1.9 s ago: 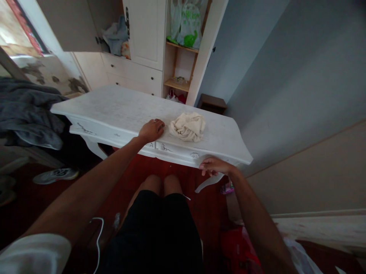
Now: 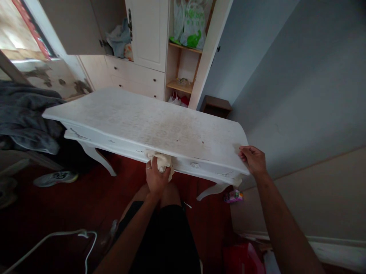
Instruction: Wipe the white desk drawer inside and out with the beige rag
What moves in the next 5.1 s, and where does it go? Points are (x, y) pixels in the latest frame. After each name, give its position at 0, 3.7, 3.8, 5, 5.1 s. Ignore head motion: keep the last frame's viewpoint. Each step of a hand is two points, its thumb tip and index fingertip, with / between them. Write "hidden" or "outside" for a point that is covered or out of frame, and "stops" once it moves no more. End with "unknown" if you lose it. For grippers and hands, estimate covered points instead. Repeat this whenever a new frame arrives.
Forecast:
beige rag: (162, 162) hidden (229, 169) (184, 130) (184, 130)
right hand: (240, 149)/(240, 149) (255, 145)/(256, 146) (255, 145)/(256, 146) (252, 148)/(252, 148) (252, 148)/(253, 148)

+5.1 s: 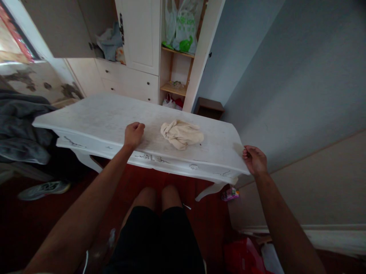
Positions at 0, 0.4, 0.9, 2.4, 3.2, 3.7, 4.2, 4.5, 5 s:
white desk drawer: (193, 167) (193, 167) (193, 167) (194, 167) (194, 187) (193, 198) (195, 204) stops
left hand: (143, 126)/(142, 131) (146, 127)/(142, 132) (147, 129)/(142, 135) (193, 165)/(197, 171) (193, 199)/(197, 209) (192, 220)/(196, 232) (194, 237)/(198, 259) (192, 237)/(194, 263) (192, 237)/(193, 263)
right hand: (246, 148)/(246, 147) (245, 148)/(246, 148) (245, 148)/(245, 148) (244, 148)/(244, 148) (244, 149)/(244, 148) (241, 150)/(241, 149) (240, 150)/(240, 149) (240, 150)/(240, 149) (236, 150)/(236, 150)

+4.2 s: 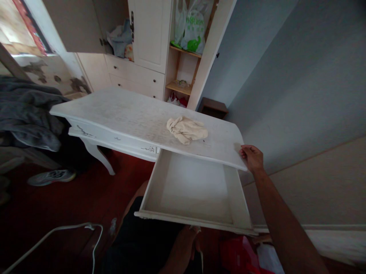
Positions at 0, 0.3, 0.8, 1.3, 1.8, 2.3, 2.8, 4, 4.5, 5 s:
beige rag: (186, 129) (186, 129) (186, 129) (186, 129) (183, 131) (200, 189) (205, 174) (169, 194) (173, 199) (214, 207)
white desk drawer: (196, 196) (195, 196) (194, 197) (193, 197) (192, 196) (191, 196) (189, 193) (196, 197) (196, 195) (190, 194)
left hand: (194, 224)/(197, 246) (192, 225)/(192, 249) (192, 225)/(192, 249) (196, 232)/(195, 236) (188, 219)/(191, 223) (192, 225)/(196, 235) (192, 225)/(196, 233) (191, 226)/(194, 239) (189, 228)/(194, 241) (191, 227)/(193, 245)
right hand: (242, 147)/(242, 147) (241, 148)/(242, 147) (238, 148)/(238, 148) (192, 131)/(200, 115) (179, 136)/(183, 126) (196, 188)/(196, 169) (201, 166)/(209, 163) (161, 199)/(156, 184) (167, 205)/(157, 205) (209, 212)/(200, 209)

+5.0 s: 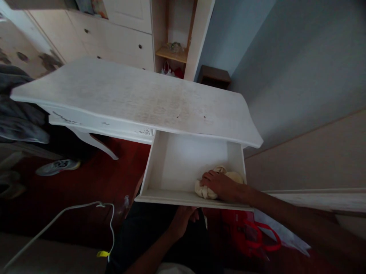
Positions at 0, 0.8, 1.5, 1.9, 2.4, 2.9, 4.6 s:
beige rag: (216, 183) (216, 147) (179, 142) (177, 168) (178, 175) (218, 184) (208, 206)
right hand: (211, 188)/(202, 185) (218, 144)/(210, 135) (171, 141)/(168, 134) (162, 164)/(159, 160) (163, 187)/(160, 188) (214, 191)/(197, 190) (206, 211)/(195, 201)

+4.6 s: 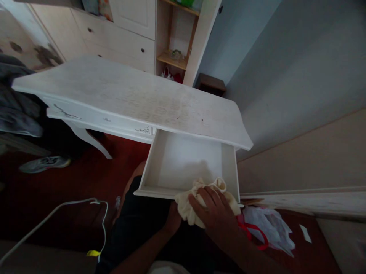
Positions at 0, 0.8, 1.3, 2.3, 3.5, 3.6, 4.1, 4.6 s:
beige rag: (203, 201) (226, 147) (176, 148) (161, 177) (190, 147) (191, 145) (163, 138) (168, 167)
right hand: (201, 206)/(191, 196) (223, 150)/(225, 139) (176, 150)/(175, 139) (156, 185)/(155, 176) unknown

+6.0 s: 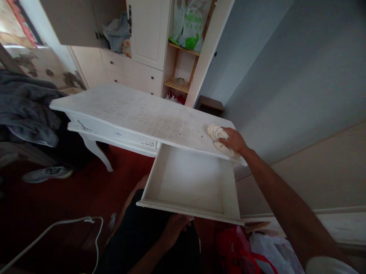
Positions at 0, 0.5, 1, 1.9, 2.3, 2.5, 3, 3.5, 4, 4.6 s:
beige rag: (220, 138) (216, 137) (216, 137) (216, 137) (216, 136) (217, 137) (217, 137) (218, 136) (213, 162) (215, 169)
white desk drawer: (193, 186) (191, 185) (194, 186) (194, 165) (194, 158) stops
left hand: (189, 216)/(192, 222) (191, 217)/(192, 222) (192, 212)/(196, 221) (194, 169)/(194, 177) (194, 156)/(196, 162) (193, 155)/(197, 160) (194, 155)/(193, 162) (166, 122)/(164, 127) (166, 122)/(164, 128) (168, 124)/(167, 129)
right hand: (221, 138)/(220, 128) (217, 141)/(219, 131) (217, 141)/(219, 131) (218, 141)/(220, 131) (217, 141)/(220, 131) (217, 141)/(220, 131) (218, 141)/(221, 131) (218, 141)/(222, 132) (214, 166)/(217, 157) (221, 166)/(232, 165)

